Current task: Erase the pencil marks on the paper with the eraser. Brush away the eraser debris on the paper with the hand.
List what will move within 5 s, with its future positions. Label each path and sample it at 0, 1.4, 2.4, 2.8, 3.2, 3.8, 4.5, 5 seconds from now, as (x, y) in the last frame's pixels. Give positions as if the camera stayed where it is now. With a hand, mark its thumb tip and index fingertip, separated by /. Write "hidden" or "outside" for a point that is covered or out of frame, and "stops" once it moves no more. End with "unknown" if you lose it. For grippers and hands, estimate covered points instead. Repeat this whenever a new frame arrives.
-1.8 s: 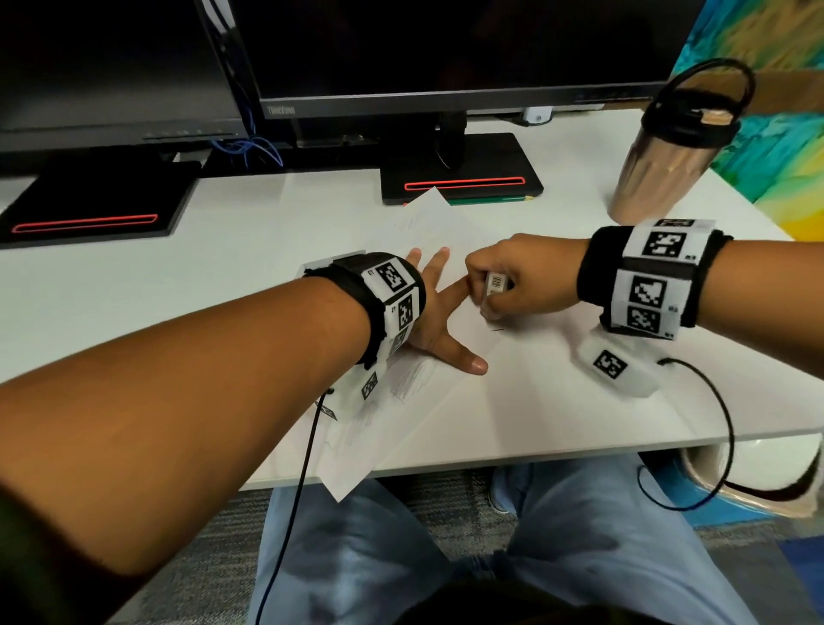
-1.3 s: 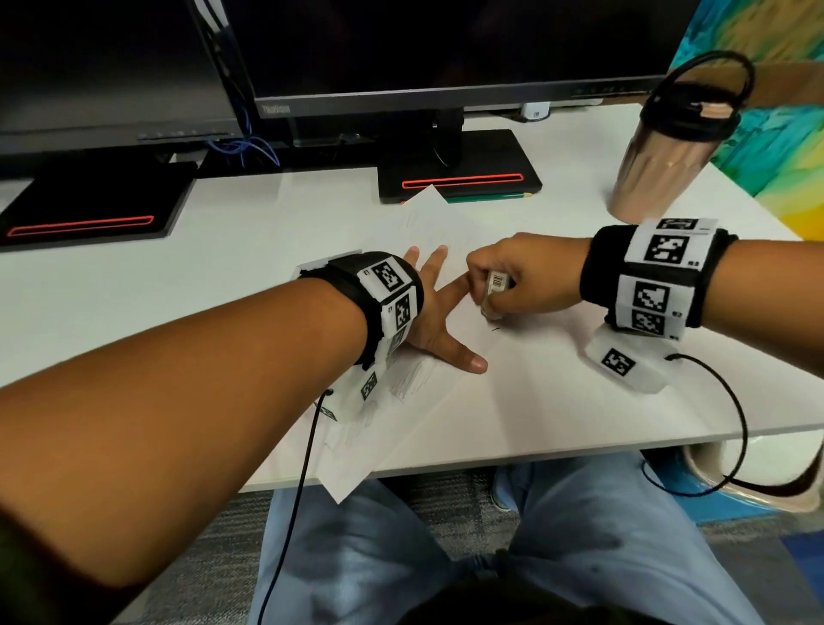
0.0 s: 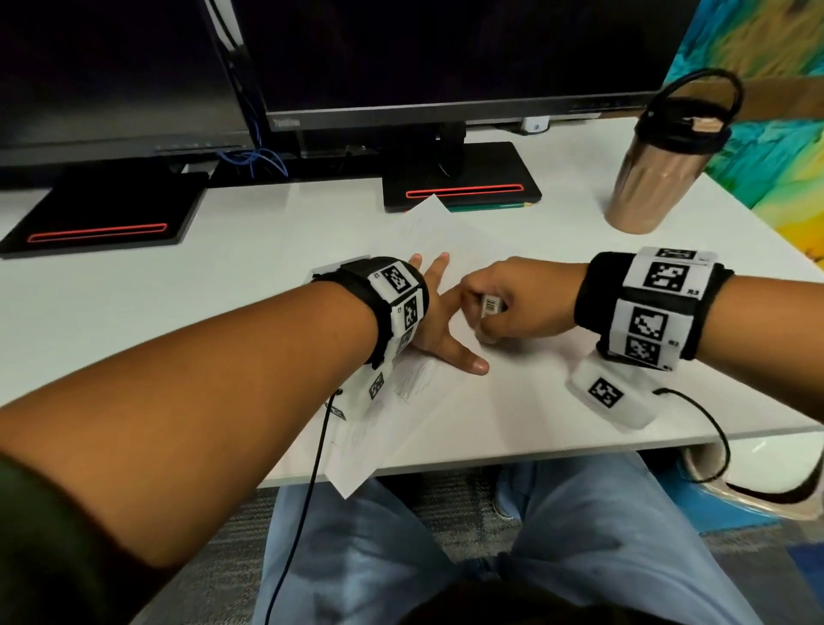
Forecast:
white eraser in a sleeve: (489, 312) (440, 327) (447, 272) (498, 249) (608, 289) (631, 294) stops
white paper with pencil marks: (422, 339) (409, 333) (405, 328) (409, 331) (437, 345) (423, 351) (417, 352) (409, 355)
left hand: (483, 370)/(471, 278) (429, 407)/(434, 284) (430, 398)/(413, 269) (400, 419)/(371, 298) (371, 423)/(398, 297) (360, 406)/(370, 293) (358, 409)/(364, 287) (353, 415)/(359, 289)
right hand: (482, 325)/(481, 318) (441, 338)/(441, 334) (443, 288)/(446, 281) (488, 264)/(491, 258) (598, 285)/(620, 295) (363, 356)/(366, 293) (445, 371)/(474, 304) (451, 343)/(498, 280)

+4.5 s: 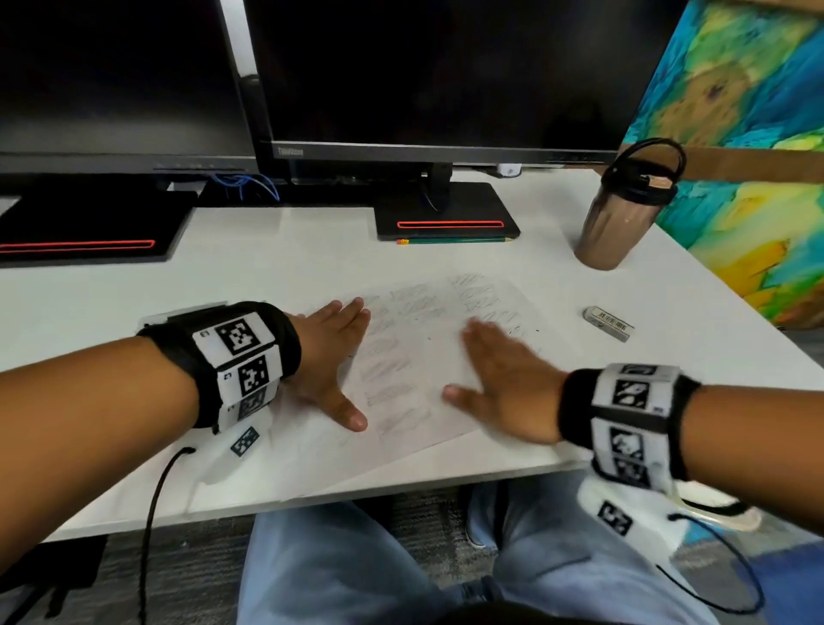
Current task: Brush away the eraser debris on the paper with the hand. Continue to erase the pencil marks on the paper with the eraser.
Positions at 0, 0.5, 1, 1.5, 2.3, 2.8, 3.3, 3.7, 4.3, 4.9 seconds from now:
white eraser in a sleeve: (608, 323) (608, 323) (608, 323) (608, 323) (608, 323) (598, 316) (457, 303) (454, 330) (452, 315) (467, 331)
left hand: (360, 429)/(361, 310) (356, 435)/(357, 312) (358, 437)/(358, 314) (354, 434)/(355, 311) (353, 436)/(355, 312) (403, 410)/(384, 297) (442, 406)/(430, 302) (442, 413)/(432, 301) stops
right hand: (446, 391)/(468, 328) (451, 364)/(489, 307) (498, 362)/(533, 313) (454, 441)/(441, 362) (573, 372)/(566, 335) (596, 322)/(613, 315) (450, 307)/(444, 308) (442, 335)/(442, 335) (439, 330)/(440, 330) (452, 346)/(455, 347)

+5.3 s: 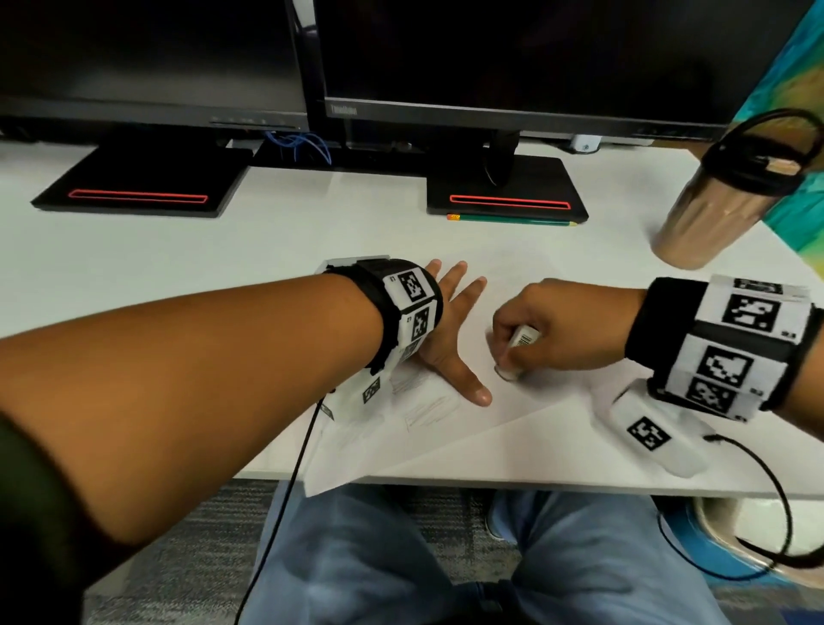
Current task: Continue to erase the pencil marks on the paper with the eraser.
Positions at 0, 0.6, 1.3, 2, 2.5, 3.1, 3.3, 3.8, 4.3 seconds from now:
white eraser in a sleeve: (519, 344) (514, 314) (518, 318) (506, 321) (502, 331) (505, 319) (500, 338) (498, 346) (498, 346)
white paper with pencil marks: (448, 358) (432, 315) (444, 330) (446, 324) stops
left hand: (483, 400)/(478, 276) (449, 435)/(475, 303) (475, 415)/(490, 290) (490, 402)/(486, 286) (490, 403)/(486, 287) (488, 402)/(485, 285) (488, 400)/(484, 286) (485, 408)/(486, 282) (485, 407)/(487, 282)
right hand: (498, 362)/(500, 368) (492, 318)/(503, 319) (502, 321)/(506, 321) (489, 329)/(487, 323) (486, 339)/(484, 333) (487, 331)/(490, 328) (479, 348)/(480, 341) (481, 354)/(480, 347) (480, 359)/(478, 352)

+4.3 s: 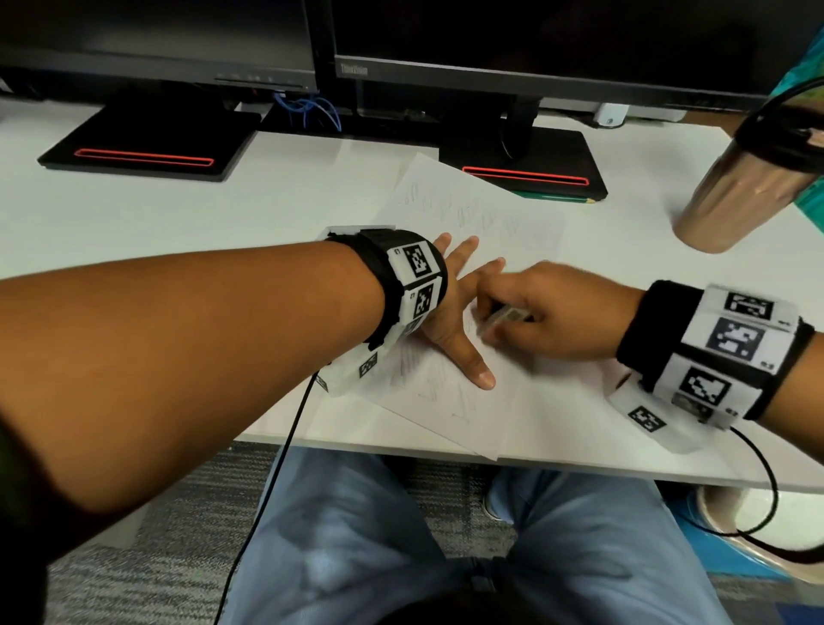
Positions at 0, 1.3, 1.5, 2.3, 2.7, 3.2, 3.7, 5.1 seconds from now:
white eraser in a sleeve: (502, 320) (508, 329) (513, 312) (516, 338) (521, 266) (510, 303) (502, 307) (523, 304)
white paper with pencil marks: (451, 296) (450, 298) (449, 295) (447, 294) (437, 306) (436, 308) (436, 304) (435, 301)
right hand: (483, 334)/(482, 327) (489, 341)/(489, 334) (489, 333)/(495, 329) (497, 351)/(500, 347) (508, 282)/(499, 276) (494, 312)/(489, 308) (488, 317)/(477, 313) (506, 320)/(501, 319)

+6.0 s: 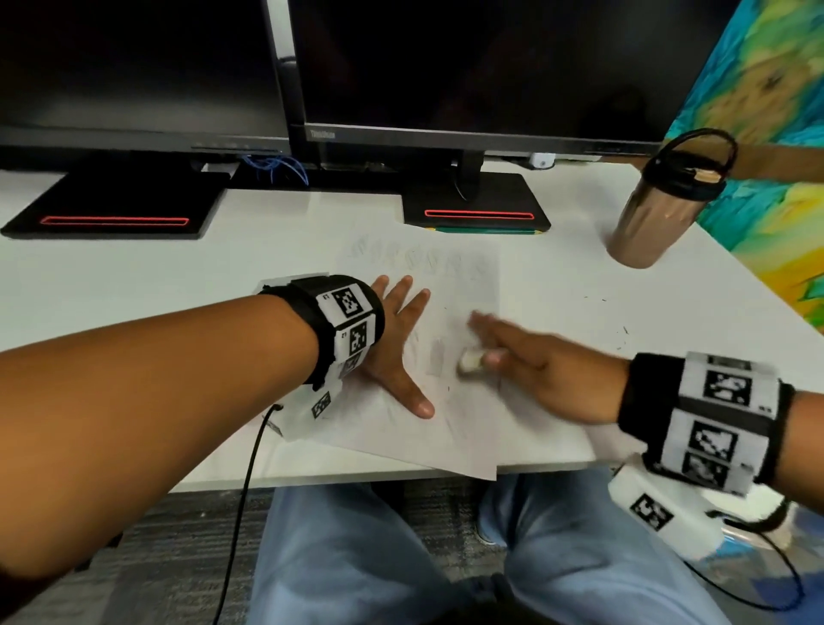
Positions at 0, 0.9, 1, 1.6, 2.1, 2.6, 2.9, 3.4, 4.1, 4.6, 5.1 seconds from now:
white eraser in a sleeve: (474, 360) (503, 309) (488, 313) (481, 334) (483, 329) (490, 341) (492, 348) (517, 317) (564, 287) (441, 325) (458, 318)
left hand: (424, 413)/(421, 289) (478, 403)/(471, 287) (477, 408)/(478, 293) (469, 414)/(473, 296) (471, 417)/(474, 297) (470, 416)/(474, 294) (469, 414)/(474, 292) (477, 417)/(472, 294) (419, 419)/(406, 292) (443, 412)/(442, 293) (446, 410)/(444, 289)
right hand: (482, 361)/(468, 325) (492, 315)/(486, 315) (478, 319)/(476, 318) (471, 347)/(457, 349) (469, 347)/(456, 348) (473, 359)/(464, 360) (474, 363)/(470, 361) (511, 321)/(504, 326) (556, 276)/(545, 290) (442, 327)/(439, 327) (446, 328)/(434, 326)

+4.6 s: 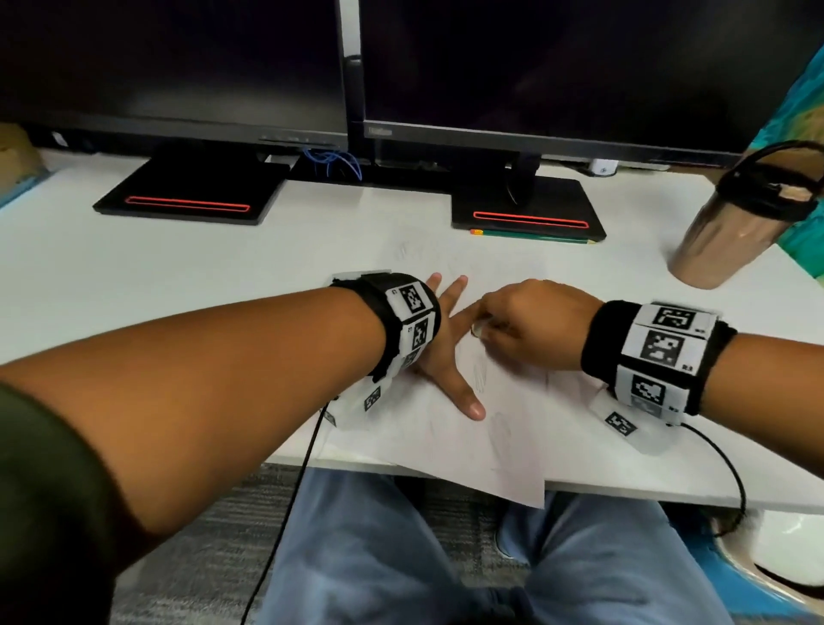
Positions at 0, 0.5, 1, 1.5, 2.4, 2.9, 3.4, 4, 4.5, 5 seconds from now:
white eraser in a sleeve: (480, 329) (498, 324) (496, 325) (492, 328) (496, 335) (493, 343) (491, 356) (487, 352) (497, 345) (499, 355)
right hand: (481, 331)/(478, 330) (485, 332)/(472, 329) (482, 334)/(470, 331) (478, 338)/(468, 336) (481, 342)/(481, 344) (480, 350)/(479, 355) (476, 365)/(472, 370) (474, 364)/(469, 367) (480, 357)/(479, 360) (484, 365)/(477, 371)

